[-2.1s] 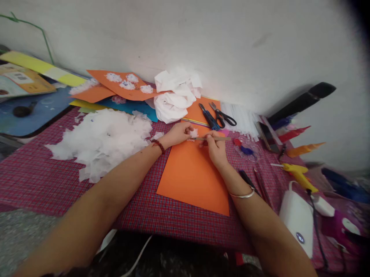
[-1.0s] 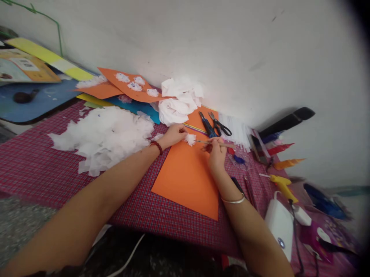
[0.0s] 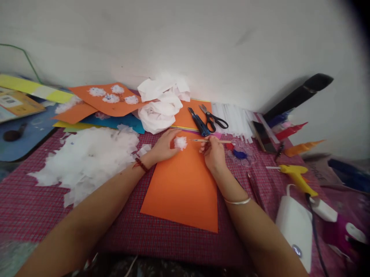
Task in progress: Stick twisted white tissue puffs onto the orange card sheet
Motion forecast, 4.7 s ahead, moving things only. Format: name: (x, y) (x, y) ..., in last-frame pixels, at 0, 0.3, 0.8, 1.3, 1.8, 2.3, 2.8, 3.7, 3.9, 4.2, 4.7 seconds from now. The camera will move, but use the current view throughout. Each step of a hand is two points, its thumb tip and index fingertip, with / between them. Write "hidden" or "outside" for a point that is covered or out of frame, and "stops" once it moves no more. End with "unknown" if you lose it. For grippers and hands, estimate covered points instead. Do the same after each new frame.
wooden pencil: (213, 141) (213, 139) (211, 166) (201, 199) (193, 197) (190, 198) (191, 201) stops
small white tissue square: hidden hidden hidden hidden hidden hidden (54, 212) (37, 190) (80, 197) (177, 192) (177, 169)
left hand: (178, 148)/(182, 132) (185, 148)/(188, 145) (170, 127)/(166, 130) (120, 226)/(132, 202) (120, 231)/(130, 206) (118, 230)/(126, 204) (52, 214)/(67, 210) (45, 189)/(41, 192) (84, 195)/(77, 194) (174, 194)/(168, 191) (177, 179)/(178, 164)
right hand: (210, 135)/(207, 140) (210, 135)/(207, 139) (213, 141)/(208, 145) (202, 175)/(197, 169) (201, 176)/(197, 171) (202, 177)/(198, 173) (202, 178)/(199, 173) (205, 175)/(200, 164) (207, 181)/(203, 171) (178, 197)/(182, 182) (181, 179)/(187, 181)

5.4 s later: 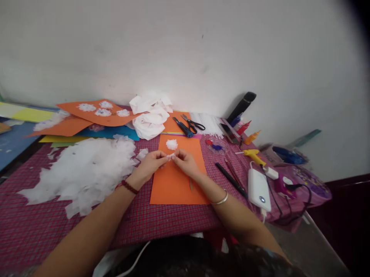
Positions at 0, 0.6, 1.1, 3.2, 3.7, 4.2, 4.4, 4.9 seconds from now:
yellow hot glue gun: (253, 155) (253, 155) (253, 155) hidden hidden (252, 140) (205, 150) (207, 151)
small white tissue square: (171, 157) (170, 162) (172, 168) (171, 171) stops
left hand: (170, 158)/(166, 161) (170, 161)/(166, 166) (172, 167)/(169, 171) stops
right hand: (170, 156)/(174, 159) (170, 162)/(171, 166) (175, 150)/(172, 136) unknown

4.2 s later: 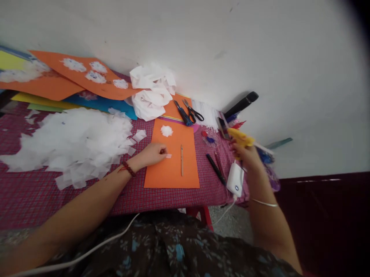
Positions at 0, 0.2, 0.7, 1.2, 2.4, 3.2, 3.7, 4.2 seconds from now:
yellow hot glue gun: (241, 138) (203, 141) (204, 140) (205, 140) (200, 144) stops
small white tissue square: (168, 156) (166, 155) (168, 156) hidden (176, 172) stops
left hand: (169, 155)/(163, 157) (169, 155)/(162, 156) (168, 155)/(164, 157) (179, 170)/(179, 170) (172, 171)/(174, 172) stops
right hand: (225, 145)/(224, 144) (199, 146)/(198, 143) (196, 144)/(196, 143) (197, 145)/(196, 145) (192, 146)/(195, 148) (193, 148)/(194, 147) unknown

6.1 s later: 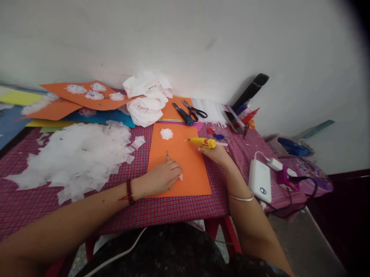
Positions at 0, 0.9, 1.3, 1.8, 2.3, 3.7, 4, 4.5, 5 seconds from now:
yellow hot glue gun: hidden (206, 142) (203, 141) (206, 141) (206, 142) (220, 132) (273, 135) (268, 140) (264, 146)

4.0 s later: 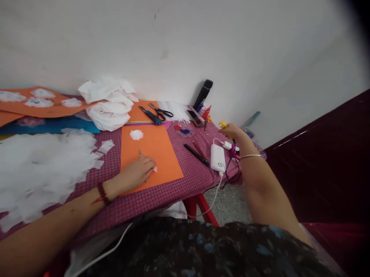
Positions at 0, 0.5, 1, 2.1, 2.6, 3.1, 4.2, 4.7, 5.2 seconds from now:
wooden pencil: (141, 157) (141, 157) (141, 157) (151, 168) (196, 209) (180, 126) (169, 126) stops
yellow hot glue gun: (224, 125) (222, 130) (220, 134) stops
small white tissue square: (156, 169) (156, 170) (156, 170) (137, 152) (146, 158) (144, 158) (227, 174) (237, 183) (161, 150)
left hand: (153, 169)/(155, 171) (152, 169)/(155, 172) (153, 170)/(156, 171) (130, 153)/(135, 156) (143, 160)/(143, 162) (142, 158)/(140, 161) (223, 178)/(220, 175) (239, 185)/(233, 186) (161, 149)/(157, 153)

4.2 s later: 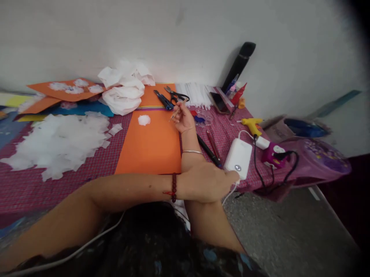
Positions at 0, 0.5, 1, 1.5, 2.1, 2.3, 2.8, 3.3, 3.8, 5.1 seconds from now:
wooden pencil: (176, 111) (179, 110) (179, 112) (181, 112) (184, 115) (183, 112) (179, 111) (187, 129) (204, 121) (180, 121)
small white tissue square: (238, 182) (243, 201) (162, 138) (163, 138) (160, 131) (158, 127) (155, 126) (129, 152) (119, 148) (149, 137)
orange card sheet with a tissue puff: (154, 142) (154, 142) (154, 142) (154, 142) (154, 142) (154, 142) (154, 142) (154, 142) (143, 155) (147, 155)
left hand: (229, 186)/(227, 181) (245, 206)/(236, 203) (162, 136)/(158, 141) (164, 137)/(163, 139) (161, 127)/(156, 132) (158, 126)/(154, 131) (157, 126)/(153, 133) (129, 150)/(127, 157) (120, 147)/(117, 155) (151, 137)/(144, 141)
right hand: (180, 102)/(179, 104) (178, 104)/(178, 106) (179, 104)/(179, 108) (180, 105)/(180, 108) (182, 107)/(183, 109) (182, 107)/(182, 109) (178, 107)/(179, 109) (182, 122)/(183, 125) (202, 111)/(198, 117) (178, 107)/(174, 117)

